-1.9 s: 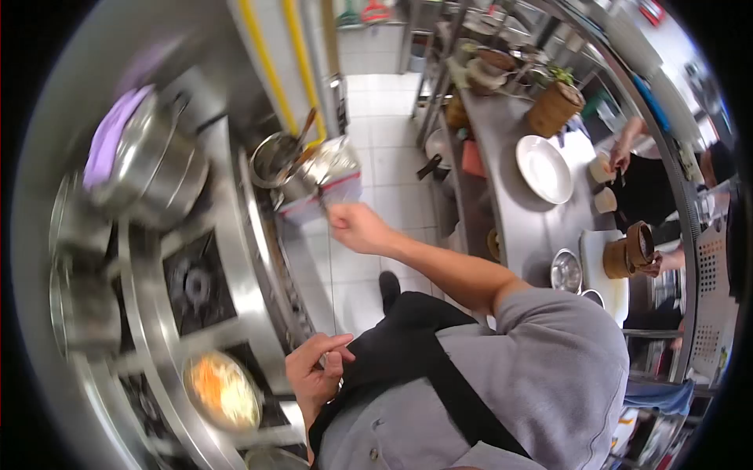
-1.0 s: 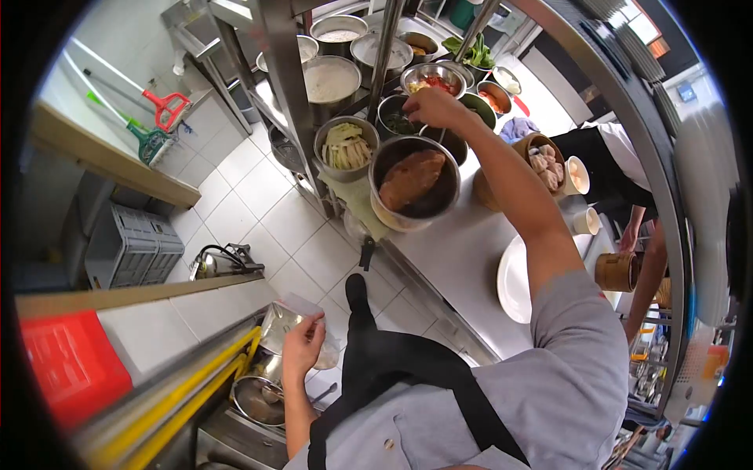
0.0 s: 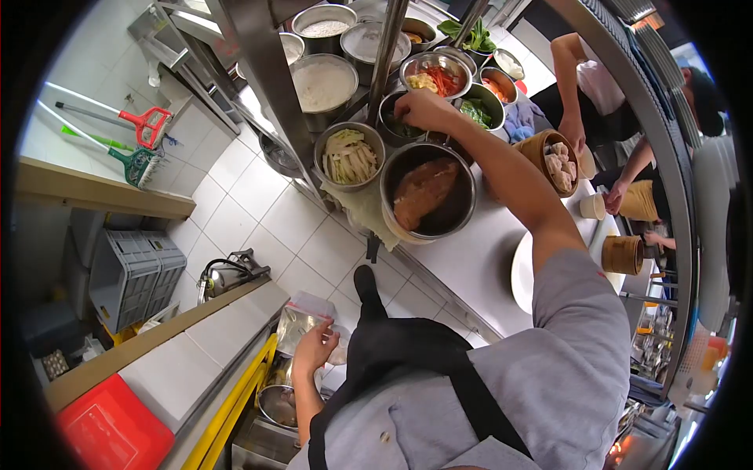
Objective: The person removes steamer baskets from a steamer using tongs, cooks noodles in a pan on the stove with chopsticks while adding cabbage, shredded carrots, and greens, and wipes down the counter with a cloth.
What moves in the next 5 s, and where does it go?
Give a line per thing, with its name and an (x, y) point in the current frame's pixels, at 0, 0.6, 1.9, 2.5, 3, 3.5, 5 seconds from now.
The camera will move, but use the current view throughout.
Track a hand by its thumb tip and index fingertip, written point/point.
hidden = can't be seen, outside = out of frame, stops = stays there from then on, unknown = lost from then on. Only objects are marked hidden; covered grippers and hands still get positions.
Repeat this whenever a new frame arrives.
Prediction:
pinch of chopped greens: (399, 119) (416, 101) hidden hidden hidden outside outside
left hand: (338, 335)/(331, 322) (342, 336)/(336, 322) (403, 447)/(405, 439) outside outside outside outside
right hand: (408, 119)/(398, 114) (424, 104)/(418, 95) (427, 454)/(421, 453) outside outside outside outside

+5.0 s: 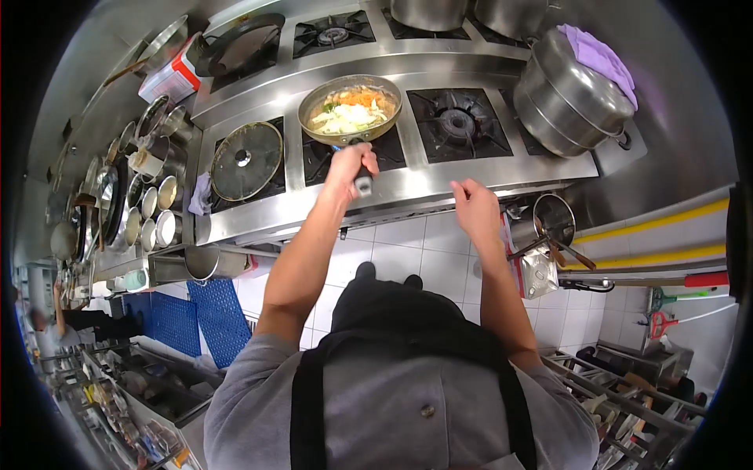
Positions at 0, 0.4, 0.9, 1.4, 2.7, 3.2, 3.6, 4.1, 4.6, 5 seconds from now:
glass pan lid: (246, 161) (246, 161) (246, 161) (246, 161) (246, 159) (341, 118) (353, 124) hidden hidden hidden
left hand: (371, 151)/(366, 164) (364, 154)/(356, 167) (371, 184)/(368, 191) (366, 155)/(363, 174) (245, 151)/(239, 148) (340, 113)/(337, 106) (353, 118)/(349, 111) (526, 249)/(525, 250) (567, 368)/(568, 376) (522, 437)/(526, 435)
right hand: (455, 185)/(463, 195) (452, 188)/(460, 199) (452, 192)/(461, 202) (451, 185)/(459, 193) (438, 254)/(443, 254) (443, 250)/(449, 251) (492, 278)/(495, 280) (543, 314)/(545, 310) (569, 397)/(575, 365) (510, 457)/(510, 442)

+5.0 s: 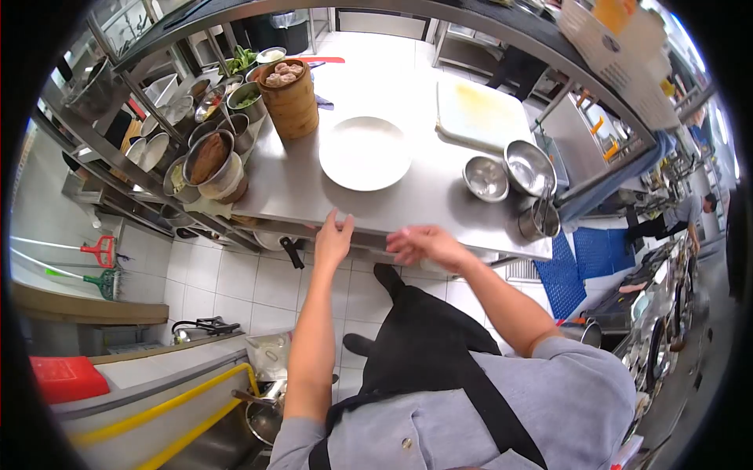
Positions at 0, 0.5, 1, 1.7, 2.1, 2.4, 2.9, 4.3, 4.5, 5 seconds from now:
large white plate: (365, 153) (347, 159) (303, 172) stops
blue-purple cloth: (324, 103) (321, 100) (367, 117) (471, 219) (603, 282) (652, 300) (654, 290) (683, 272) (642, 258) (645, 280)
left hand: (349, 218)/(331, 210) (316, 181)/(304, 178) (271, 198)/(259, 197) (434, 233)/(445, 209) (584, 231)/(587, 232) (637, 291)/(641, 280) (636, 280)/(636, 281) (663, 245)/(666, 244) (617, 244)/(620, 243) (621, 246)/(627, 244)
right hand: (404, 223)/(390, 236) (320, 102)/(321, 98) (399, 167)/(401, 168) (542, 241)/(539, 235) (650, 285)/(649, 276) (651, 290)/(649, 284) (673, 297)/(672, 293) (690, 302)/(689, 298) (651, 296)/(651, 290) (661, 301)/(662, 295)

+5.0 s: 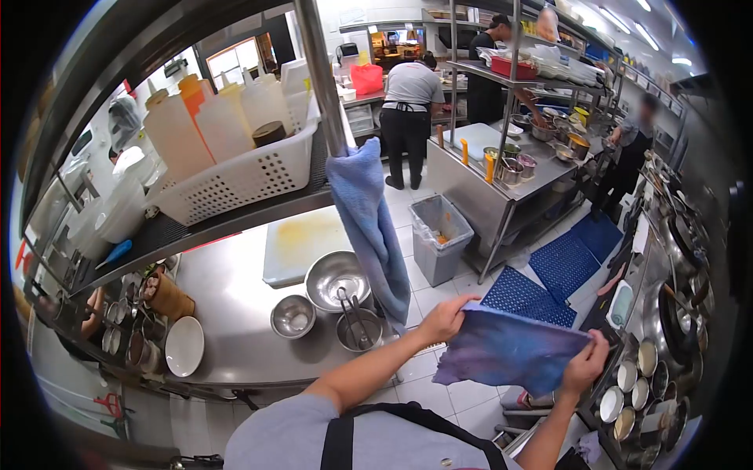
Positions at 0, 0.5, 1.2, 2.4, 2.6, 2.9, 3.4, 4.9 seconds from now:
blue-purple cloth: (512, 350) (442, 375) (217, 394) (233, 360) (221, 363) (223, 366) (244, 264) (220, 312)
left hand: (464, 317)/(477, 307) (363, 375)/(370, 374) (177, 373)/(182, 374) (209, 374)/(209, 366) (212, 401)/(212, 395) (204, 409)/(205, 405) (174, 367)/(175, 368) (176, 370)/(179, 370)
right hand: (588, 342)/(587, 332) (525, 366)/(519, 364) (249, 340)/(253, 338) (252, 343)/(260, 334) (218, 367)/(220, 354) (217, 373)/(216, 353) (232, 261)/(250, 247) (230, 318)/(217, 322)

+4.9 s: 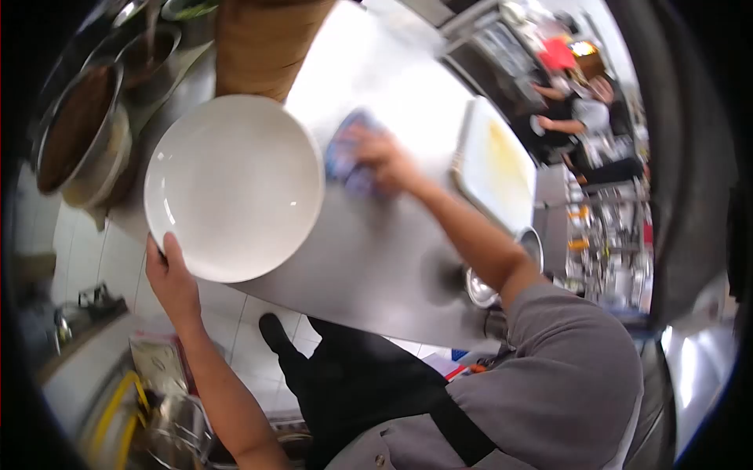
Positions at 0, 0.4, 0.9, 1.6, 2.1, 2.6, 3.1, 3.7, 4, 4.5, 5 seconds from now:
large white plate: (234, 188) (235, 188) (233, 189) (224, 183) (223, 201) (177, 440) (218, 284) (313, 183) stops
blue-purple cloth: (356, 153) (396, 178) (348, 54) (412, 170) (360, 78) (372, 275) (329, 285) (474, 346) (478, 332) (299, 416) (141, 441)
small steel bowl: (480, 287) (480, 287) (480, 287) (480, 287) (480, 287) (480, 287) (480, 287) (480, 287) (483, 277) (334, 414) hidden
left hand: (165, 235)/(168, 226) (167, 233)/(174, 222) (164, 232)/(176, 225) (163, 238)/(173, 231) (168, 260)/(173, 251) outside/(168, 463) (172, 362)/(162, 335) (364, 279)/(356, 275) (466, 271)/(455, 272) (253, 420)/(249, 414) unknown
right hand: (370, 179)/(336, 165) (379, 178)/(399, 143) (314, 44)/(339, 29) (403, 172)/(414, 143) (366, 73)/(356, 59) (364, 267)/(369, 237) (309, 298)/(298, 270) (468, 348)/(480, 333) (477, 332)/(487, 317) (314, 411)/(280, 407) (161, 450)/(136, 436)

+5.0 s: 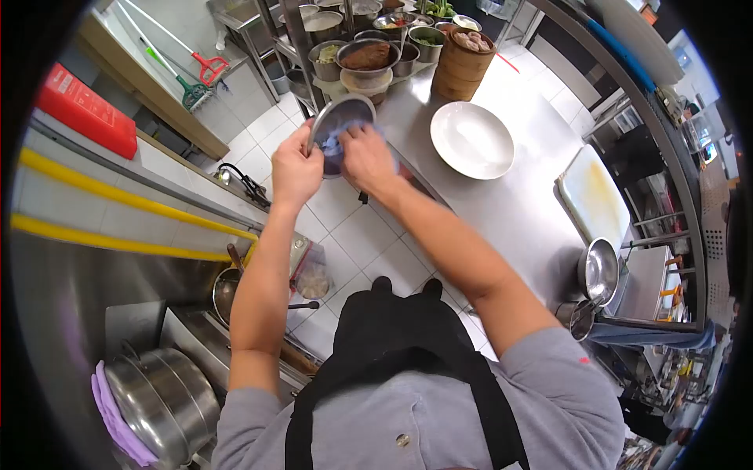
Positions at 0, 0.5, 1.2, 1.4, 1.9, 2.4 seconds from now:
blue-purple cloth: (344, 143) (515, 263) (488, 213) (510, 255) (532, 268) (544, 235)
small steel bowl: (342, 129) (286, 160) (471, 168) (552, 203) (594, 194) (594, 189)
left hand: (313, 149)/(315, 130) (263, 176)/(260, 163) (433, 159)/(437, 157) (528, 185)/(526, 189) (579, 195)/(577, 199) (507, 272)/(509, 279)
right hand: (347, 155)/(342, 142) (520, 247)/(519, 241) (486, 220)/(496, 205) (510, 266)/(518, 250) (532, 274)/(540, 260) (544, 239)/(555, 225)

